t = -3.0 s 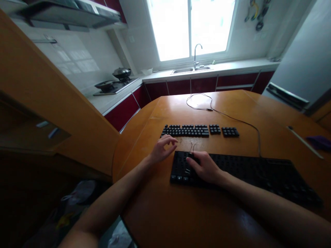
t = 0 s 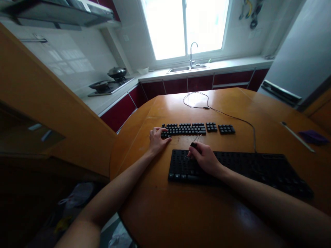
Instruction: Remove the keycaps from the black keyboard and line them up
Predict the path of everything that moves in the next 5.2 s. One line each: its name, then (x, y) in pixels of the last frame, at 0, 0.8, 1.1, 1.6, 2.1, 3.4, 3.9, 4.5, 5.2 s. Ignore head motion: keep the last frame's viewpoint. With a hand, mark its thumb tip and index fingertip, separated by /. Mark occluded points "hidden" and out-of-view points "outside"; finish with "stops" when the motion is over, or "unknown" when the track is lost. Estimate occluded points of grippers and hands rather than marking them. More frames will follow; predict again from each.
wire keycap puller with black handle: (193, 145) (194, 146) (194, 146) (196, 146) (190, 161) (205, 142) stops
black keycap: hidden hidden hidden hidden hidden (199, 149) (172, 138) stops
left hand: (170, 138)/(167, 131) (169, 137)/(166, 130) (169, 137)/(166, 130) (170, 138)/(166, 129) (184, 162)/(188, 161) (196, 155)/(202, 151) (173, 140)/(173, 137) (173, 138)/(172, 132) (172, 137)/(170, 130)
right hand: (190, 148)/(190, 155) (190, 148)/(190, 155) (189, 148)/(191, 155) (191, 150)/(194, 157) (191, 172)/(195, 175) (200, 144)/(202, 149) (200, 143)/(198, 150) stops

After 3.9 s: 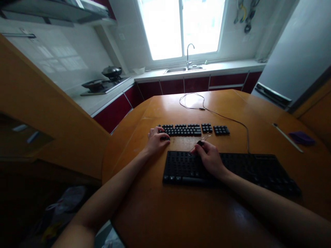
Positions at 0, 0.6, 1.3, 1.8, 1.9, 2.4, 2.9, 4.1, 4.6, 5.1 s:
wire keycap puller with black handle: (200, 143) (200, 143) (200, 144) (197, 153) (195, 157) (192, 161) (193, 158) (198, 147) (197, 148) (200, 145)
black keycap: hidden hidden hidden hidden hidden hidden hidden (193, 155) (194, 155) (171, 139)
left hand: (169, 141)/(169, 138) (169, 139)/(168, 133) (168, 139)/(166, 131) (175, 143)/(176, 140) (184, 161)/(186, 159) (193, 183)/(191, 171) (195, 179)/(192, 171) (192, 160)/(195, 157) (193, 162)/(196, 156) (173, 140)/(172, 138)
right hand: (195, 145)/(194, 151) (195, 145)/(193, 152) (195, 145)/(193, 152) (193, 156)/(196, 163) (192, 161)/(195, 167) (191, 170)/(196, 173) (191, 163)/(194, 169) (194, 150)/(196, 155) (194, 151)/(197, 157) (196, 147)/(196, 155)

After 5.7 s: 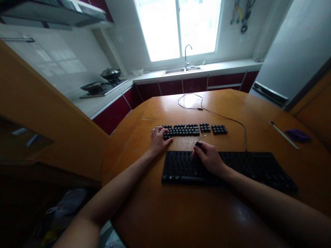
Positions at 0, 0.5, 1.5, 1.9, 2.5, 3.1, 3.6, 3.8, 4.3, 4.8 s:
wire keycap puller with black handle: (198, 145) (198, 145) (195, 154) (194, 159) (193, 154) (198, 144) stops
black keycap: hidden hidden hidden hidden hidden (193, 155) (194, 157) (178, 137) (172, 139) (172, 137)
left hand: (171, 139)/(169, 133) (171, 139)/(168, 131) (187, 157)/(189, 155) (189, 164)/(191, 163) (197, 177)/(194, 170) (192, 159)/(194, 150) (190, 156)/(194, 153) (179, 140)/(178, 137) (174, 140)/(174, 135) (173, 139)/(172, 132)
right hand: (194, 147)/(195, 155) (194, 147)/(195, 155) (192, 158)/(198, 164) (194, 167)/(201, 171) (192, 160)/(194, 167) (194, 148)/(194, 151) (194, 147)/(196, 154) (194, 148)/(195, 155) stops

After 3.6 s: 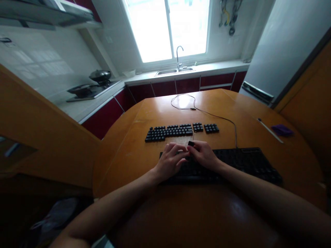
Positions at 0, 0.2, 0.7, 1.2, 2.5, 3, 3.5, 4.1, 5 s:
wire keycap puller with black handle: (191, 144) (191, 144) (190, 145) (190, 145) (195, 159) (202, 147) stops
black keycap: (187, 156) (171, 138) (166, 140) stops
black keycap: hidden hidden hidden hidden hidden (194, 158) (197, 160) (171, 138) (169, 137)
left hand: (184, 156)/(188, 152) (173, 141)/(172, 138) (168, 142)/(167, 136) (167, 140)/(166, 133) (197, 178)/(195, 171) (198, 165)/(196, 157) (197, 164)/(196, 159) (173, 140)/(171, 138) (170, 139)/(170, 135)
right hand: (187, 147)/(190, 154) (187, 148)/(189, 155) (187, 149)/(188, 156) (187, 149)/(188, 156) (194, 165)/(195, 170) (197, 150)/(197, 154) (197, 150)/(198, 154) (197, 151)/(197, 157) (197, 151)/(197, 158)

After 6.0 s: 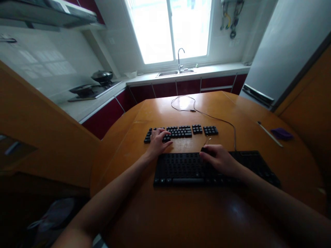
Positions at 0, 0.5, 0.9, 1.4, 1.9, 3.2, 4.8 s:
wire keycap puller with black handle: (204, 150) (198, 168) (196, 160) (199, 152) (201, 151) (202, 151) (199, 165)
black keycap: hidden hidden hidden (196, 165) (197, 163) (171, 139) (174, 139)
left hand: (172, 142)/(171, 135) (199, 181)/(197, 176) (200, 178)/(197, 174) (198, 170)/(196, 164) (194, 166)/(198, 161) (173, 141)/(171, 134) (205, 179)/(199, 174)
right hand: (200, 154)/(204, 161) (200, 176)/(198, 178) (196, 166)/(197, 171) (196, 156)/(197, 160) (197, 154)/(197, 158) (197, 152)/(197, 160) (204, 173)/(203, 178)

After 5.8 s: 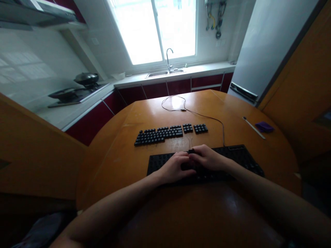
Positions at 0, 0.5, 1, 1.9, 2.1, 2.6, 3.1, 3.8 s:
wire keycap puller with black handle: (191, 152) (195, 142) (195, 143) (194, 144) (194, 144) (193, 144) (194, 143) (201, 166)
black keycap: hidden (190, 155) (190, 156) (166, 139) stops
left hand: (195, 172)/(194, 167) (189, 159)/(191, 153) (189, 158)/(190, 153) (167, 141)/(166, 136) (167, 141)/(165, 135) (166, 141)/(168, 138) (166, 141)/(168, 137) (200, 179)/(197, 173)
right hand: (190, 156)/(194, 162) (191, 146)/(192, 151) (192, 146)/(193, 153) (190, 146)/(190, 154) (190, 147)/(190, 155) (190, 147)/(189, 155) (191, 147)/(192, 154) (202, 172)/(203, 175)

